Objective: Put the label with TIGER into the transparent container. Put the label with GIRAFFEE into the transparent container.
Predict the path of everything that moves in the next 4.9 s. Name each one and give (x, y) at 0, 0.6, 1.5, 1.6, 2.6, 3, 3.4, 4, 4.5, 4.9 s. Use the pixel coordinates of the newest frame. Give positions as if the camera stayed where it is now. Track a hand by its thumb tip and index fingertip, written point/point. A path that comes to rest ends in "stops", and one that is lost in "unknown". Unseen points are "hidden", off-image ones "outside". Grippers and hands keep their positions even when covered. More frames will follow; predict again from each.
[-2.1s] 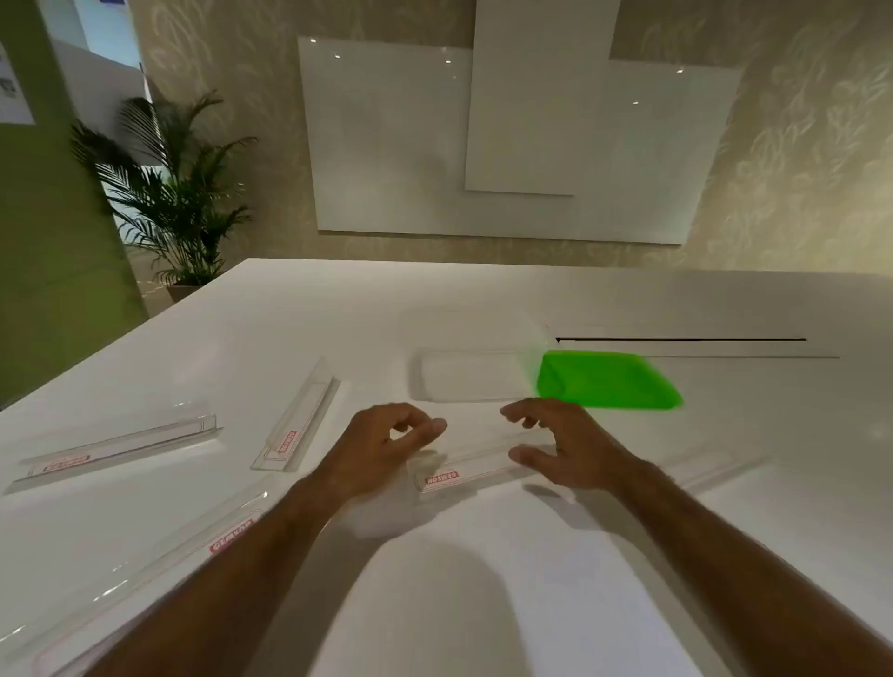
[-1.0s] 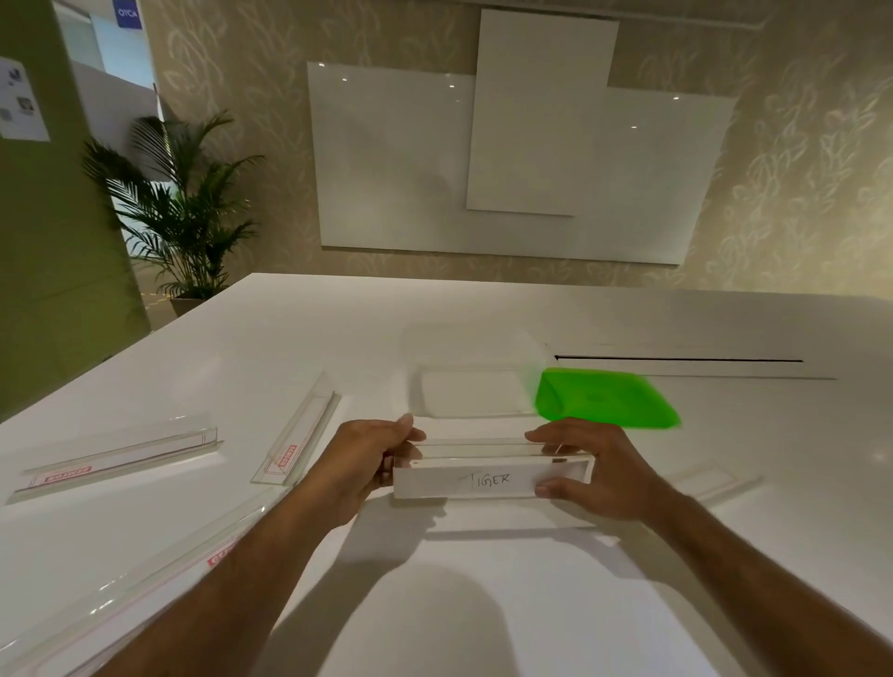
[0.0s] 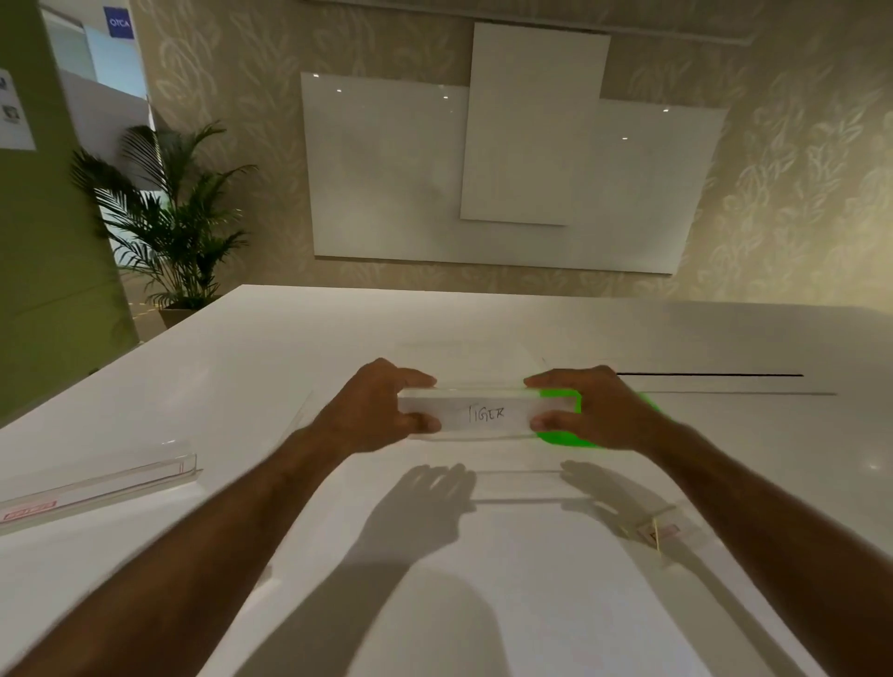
clear acrylic label reading TIGER: (488, 413) (468, 361) (461, 389) stops
clear acrylic label reading GIRAFEE: (677, 525) (677, 525) (677, 525) (677, 525) (677, 525) (677, 525) (737, 515) (721, 499) (675, 485) (648, 461)
left hand: (437, 420)/(429, 373) (433, 368)/(428, 338) (421, 398)/(423, 377) (434, 395)/(430, 370) (530, 373)/(492, 314) (642, 425)/(597, 355) (715, 496)/(669, 497) (651, 484)/(651, 488) (572, 442)/(588, 453) (535, 383)/(564, 441)
right hand: (531, 420)/(526, 379) (499, 370)/(497, 344) (493, 398)/(484, 376) (486, 387)/(477, 362) (566, 379)/(599, 327) (688, 417)/(722, 369) (736, 504)/(708, 483) (713, 500)/(697, 468) (695, 511)/(691, 456) (685, 485)/(678, 448)

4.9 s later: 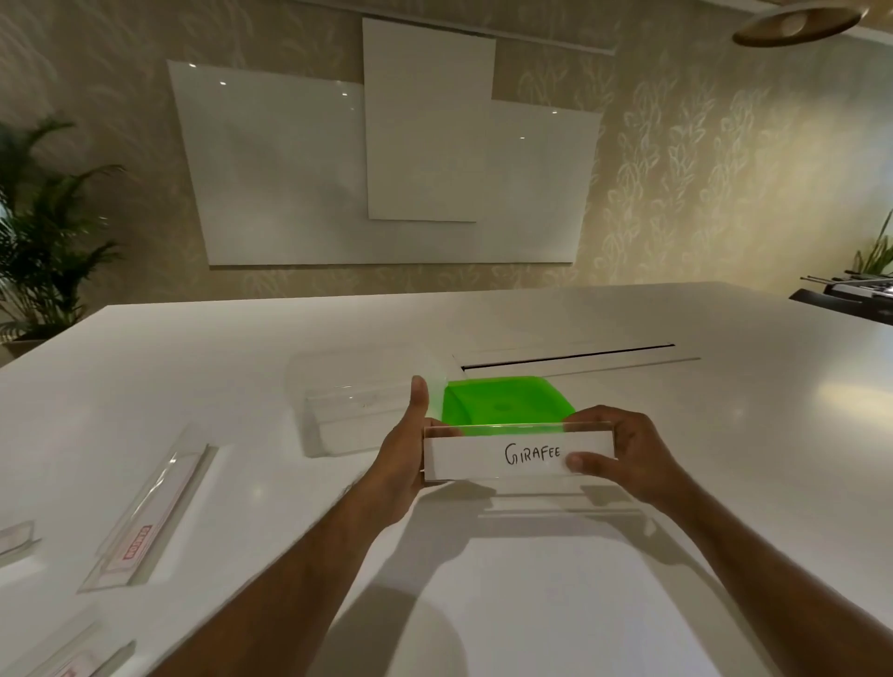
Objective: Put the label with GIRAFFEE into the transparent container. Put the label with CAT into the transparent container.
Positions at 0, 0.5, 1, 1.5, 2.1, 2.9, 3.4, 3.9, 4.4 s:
clear acrylic label reading GIRAFEE: (519, 452) (477, 426) (395, 350) (371, 356) (374, 400) (372, 417) hidden hidden hidden
left hand: (426, 384)/(462, 437) (436, 438)/(423, 422) (361, 362)/(348, 337) (342, 373)/(328, 365) (339, 415)/(319, 403) (335, 394)/(332, 387) (332, 377)/(290, 320) (270, 410)/(215, 344) (120, 475)/(40, 404)
right hand: (570, 464)/(566, 428) (521, 432)/(526, 406) (431, 364)/(433, 333) (402, 364)/(403, 340) (413, 399)/(409, 387) (384, 372)/(381, 356) (356, 360)/(386, 303) (313, 388)/(345, 321) (169, 464)/(196, 375)

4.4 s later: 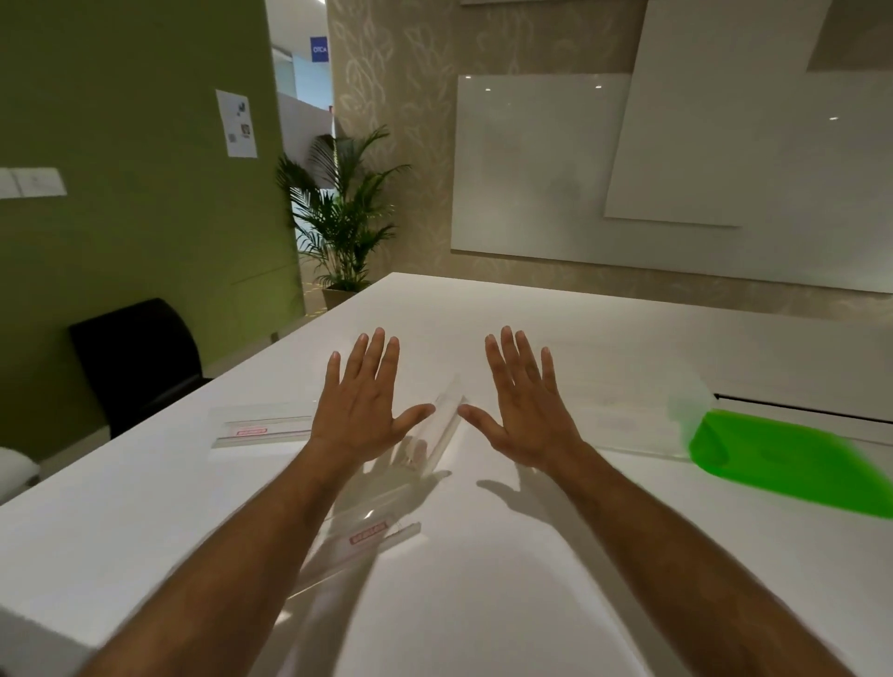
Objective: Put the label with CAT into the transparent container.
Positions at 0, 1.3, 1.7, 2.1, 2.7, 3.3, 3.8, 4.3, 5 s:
clear acrylic label reading CAT: (349, 544) (366, 521) (418, 503) (499, 455) (549, 447) (598, 438) (641, 345) (629, 357) (615, 377)
left hand: (432, 400)/(393, 336) (397, 471)/(407, 465) (441, 464)/(446, 457) (407, 373)/(461, 431) (503, 468)/(503, 433) (543, 454)/(555, 404) (576, 363)/(585, 327) (573, 374)/(581, 350) (558, 397)/(566, 374)
right hand: (464, 403)/(489, 339) (437, 523)/(424, 453) (502, 489)/(496, 446) (591, 428)/(579, 432) (645, 434)/(630, 439) (672, 464)/(665, 421) (679, 367)/(679, 336) (664, 383)/(661, 364) (653, 400)/(642, 381)

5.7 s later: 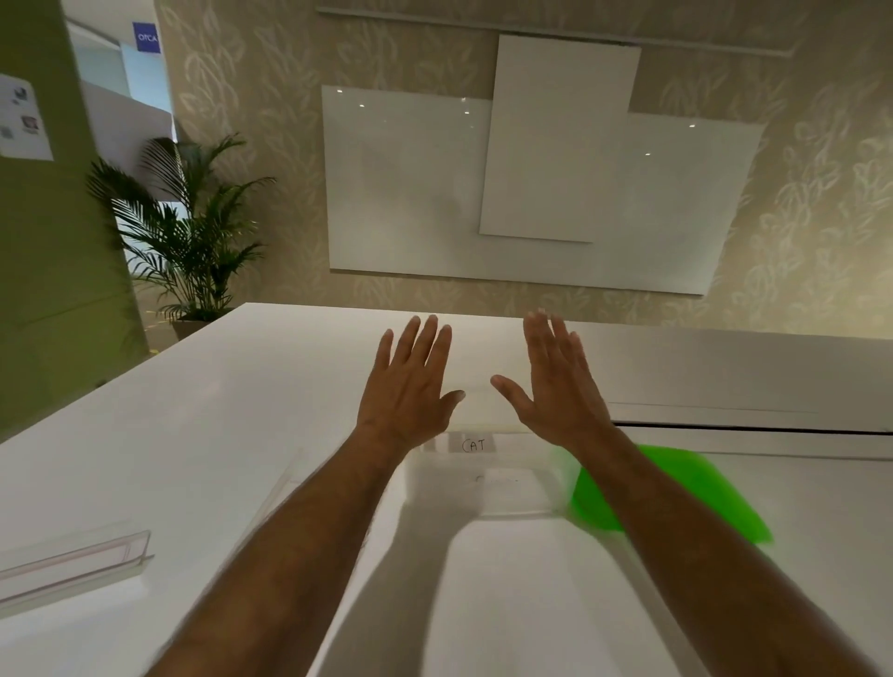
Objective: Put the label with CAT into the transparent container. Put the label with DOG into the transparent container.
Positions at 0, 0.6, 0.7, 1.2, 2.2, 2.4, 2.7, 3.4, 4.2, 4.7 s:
clear acrylic label reading DOG: (276, 500) (276, 500) (276, 500) (276, 500) (248, 574) (254, 555) (265, 542) (335, 579) (462, 469) (496, 412)
left hand: (463, 387)/(440, 324) (407, 430)/(358, 349) (391, 434)/(342, 350) (289, 455)/(227, 367) (238, 547)/(240, 546) (225, 523)/(243, 525) (212, 518)/(237, 527) (298, 498)/(300, 560) (412, 488)/(411, 452) (457, 413)/(459, 397)
right hand: (496, 375)/(532, 317) (463, 420)/(513, 345) (450, 425)/(498, 348) (340, 459)/(380, 372) (275, 520)/(261, 500) (287, 517)/(271, 491) (311, 573)/(296, 493) (388, 578)/(374, 520) (501, 486)/(493, 439) (538, 416)/(525, 391)

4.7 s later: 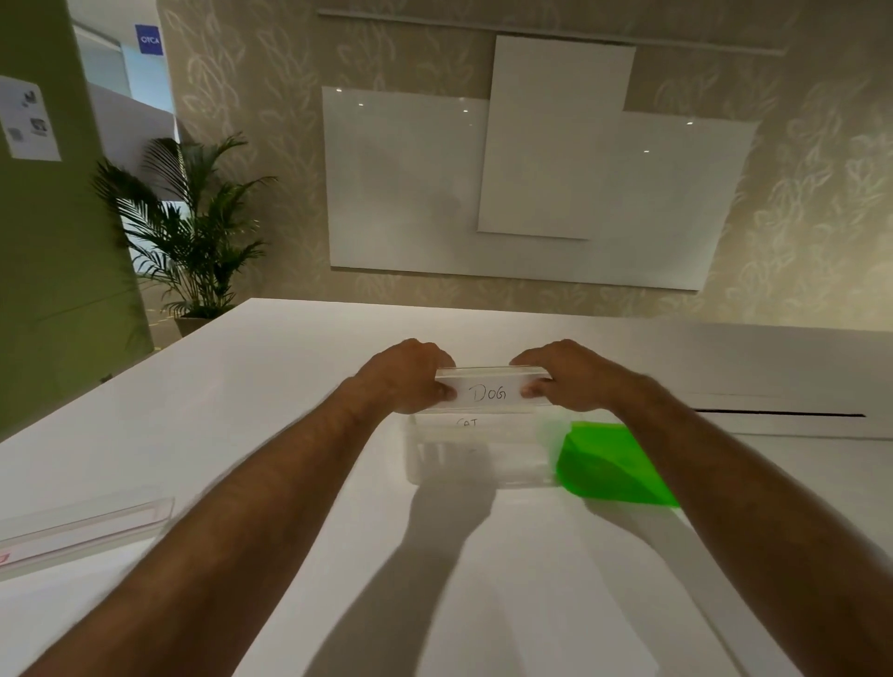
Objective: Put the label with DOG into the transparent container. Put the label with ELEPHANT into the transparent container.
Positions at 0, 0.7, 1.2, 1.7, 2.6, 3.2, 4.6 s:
clear acrylic label reading DOG: (486, 389) (482, 433) (481, 448) (482, 449) hidden hidden hidden
clear acrylic label reading ELEPHANT: (78, 532) (78, 532) (78, 532) (78, 532) (78, 532) (78, 532) (120, 516)
left hand: (450, 390)/(453, 376) (448, 425)/(442, 410) (442, 452)/(440, 435) (455, 426)/(445, 405) (407, 432)/(369, 360) (273, 459)/(222, 382) outside
right hand: (523, 393)/(512, 371) (522, 424)/(510, 411) (520, 451)/(512, 438) (498, 406)/(502, 390) (432, 409)/(474, 343) (306, 440)/(348, 362) (155, 505)/(150, 485)

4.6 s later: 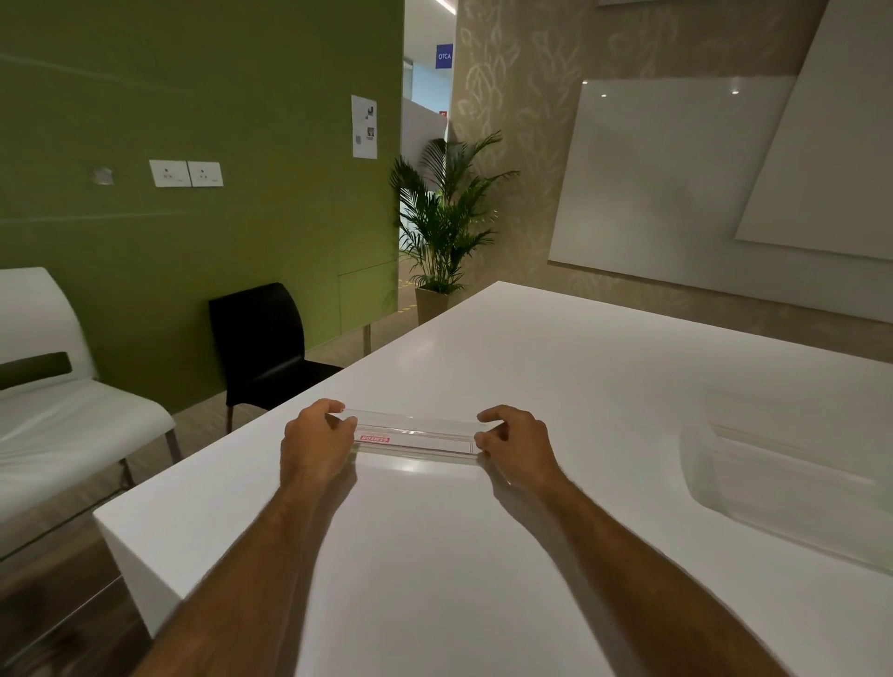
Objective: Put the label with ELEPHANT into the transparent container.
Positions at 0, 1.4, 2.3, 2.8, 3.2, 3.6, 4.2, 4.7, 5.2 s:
clear acrylic label reading ELEPHANT: (414, 434) (549, 425) (650, 452) (752, 462) (821, 439) (828, 439) (810, 470) (802, 494) (809, 498)
left hand: (349, 418)/(338, 408) (490, 398)/(483, 430) (602, 486)/(590, 442) (695, 480)/(674, 425) (771, 442)/(742, 390) (770, 435)/(764, 397) (751, 445)/(742, 426) (738, 452)/(727, 443) (725, 444)/(732, 454)
right hand: (482, 437)/(479, 421) (649, 425)/(646, 457) (808, 446)/(776, 482) (872, 490)/(884, 474) outside outside outside outside/(877, 490) outside/(879, 500)

